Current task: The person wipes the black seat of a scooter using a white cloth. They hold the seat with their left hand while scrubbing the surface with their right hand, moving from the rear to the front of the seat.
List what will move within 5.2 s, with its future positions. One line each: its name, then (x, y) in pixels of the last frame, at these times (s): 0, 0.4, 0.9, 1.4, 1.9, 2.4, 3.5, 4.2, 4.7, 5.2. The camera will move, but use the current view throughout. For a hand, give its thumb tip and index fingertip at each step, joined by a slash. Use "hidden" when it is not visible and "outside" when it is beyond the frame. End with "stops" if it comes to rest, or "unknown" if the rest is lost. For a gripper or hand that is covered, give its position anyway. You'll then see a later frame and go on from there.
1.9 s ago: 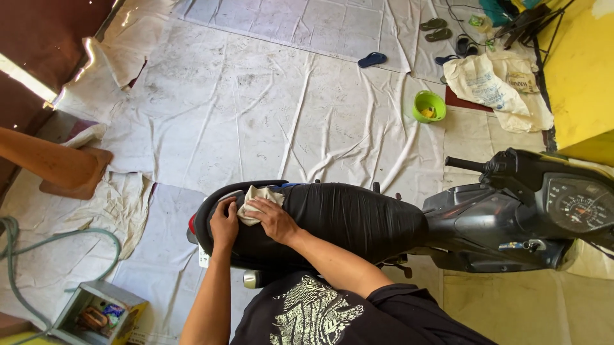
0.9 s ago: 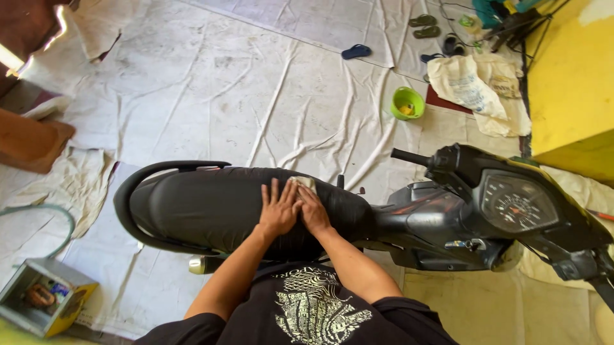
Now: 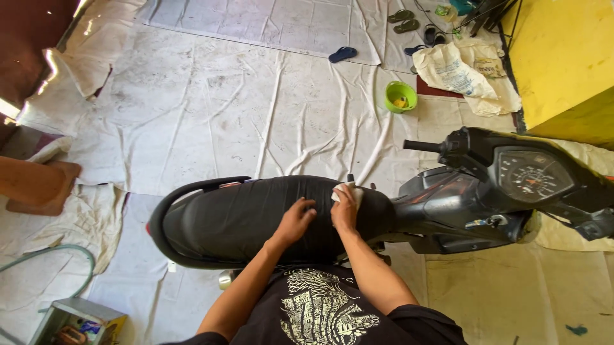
white cloth: (347, 196) (249, 192) (218, 206) (208, 211) (290, 203) (191, 209) (209, 223) (201, 224) (183, 231) (250, 199)
left hand: (315, 212)/(314, 204) (227, 198)/(220, 189) (240, 202)/(223, 180) (216, 208)/(211, 192) (297, 213)/(306, 203) (204, 201)/(207, 190) (207, 222)/(198, 209) (189, 219)/(180, 213) (170, 230)/(171, 223) (265, 194)/(267, 183)
right hand: (337, 202)/(332, 188) (240, 202)/(231, 188) (271, 188)/(272, 173) (317, 195)/(329, 181) (322, 192)/(330, 180) stops

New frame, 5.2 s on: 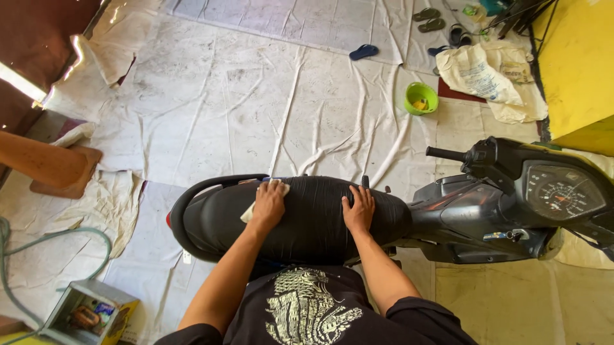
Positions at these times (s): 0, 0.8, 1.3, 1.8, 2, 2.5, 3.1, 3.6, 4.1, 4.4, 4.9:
white cloth: (266, 199) (273, 191) (228, 192) (239, 194) (243, 195) (253, 196) (263, 194) (207, 199) (239, 202) (234, 213) (224, 234)
left hand: (281, 195)/(283, 184) (285, 182)/(281, 181) (242, 185)/(233, 185) (242, 181)/(238, 184) (230, 185)/(224, 188) (263, 181)/(258, 184) (282, 177)/(280, 180) (233, 189)/(227, 192) (247, 180)/(240, 186) (208, 203)/(206, 211) (243, 241)/(240, 219)

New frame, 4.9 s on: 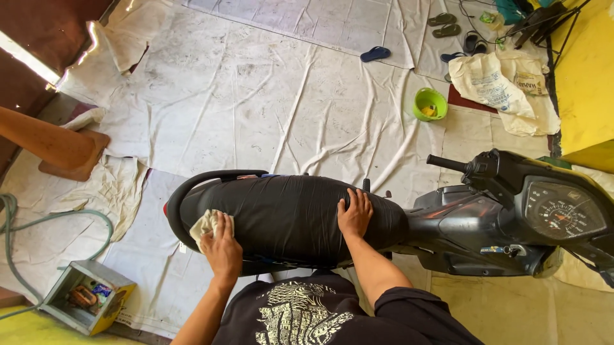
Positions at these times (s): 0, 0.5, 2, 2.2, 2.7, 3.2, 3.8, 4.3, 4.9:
white cloth: (210, 228) (239, 228) (210, 199) (281, 209) (233, 194) (304, 221) (205, 197) (319, 223) (289, 197)
left hand: (229, 236)/(228, 214) (257, 234)/(227, 213) (219, 196)/(220, 187) (295, 210)/(297, 198) (223, 190)/(223, 186) (313, 231)/(318, 219) (223, 201)/(218, 185) (313, 217)/(314, 211) (305, 208)/(309, 193)

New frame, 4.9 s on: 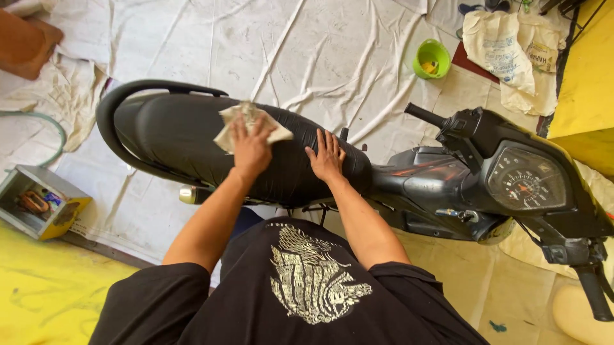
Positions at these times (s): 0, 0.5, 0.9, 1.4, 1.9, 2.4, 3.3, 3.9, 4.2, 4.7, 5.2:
white cloth: (251, 127) (208, 108) (207, 106) (235, 137) (185, 100) (214, 107) (265, 117) (265, 141) (259, 145) (250, 112) (202, 94)
left hand: (267, 143)/(275, 127) (188, 93)/(202, 102) (206, 119)/(209, 97) (231, 143)/(245, 141) (200, 111)/(204, 92) (206, 107)/(225, 102) (257, 118)/(262, 114) (261, 156)/(275, 148) (251, 153)/(262, 152) (261, 126)/(268, 113) (209, 102)/(218, 95)
right hand: (306, 146)/(318, 129) (303, 145)/(314, 127) (305, 137)/(315, 125) (303, 137)/(312, 129) (311, 137)/(321, 130) (298, 136)/(307, 128) stops

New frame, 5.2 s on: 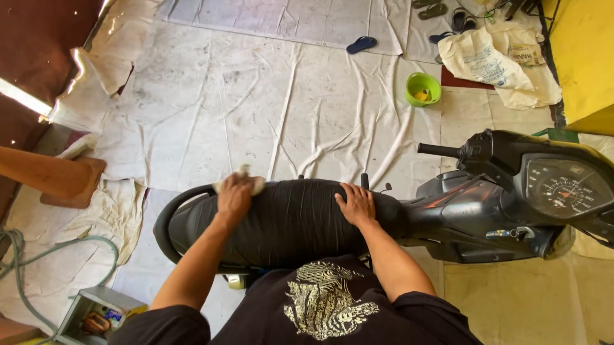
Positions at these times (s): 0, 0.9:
left hand: (248, 188)/(254, 179) (262, 188)/(264, 179)

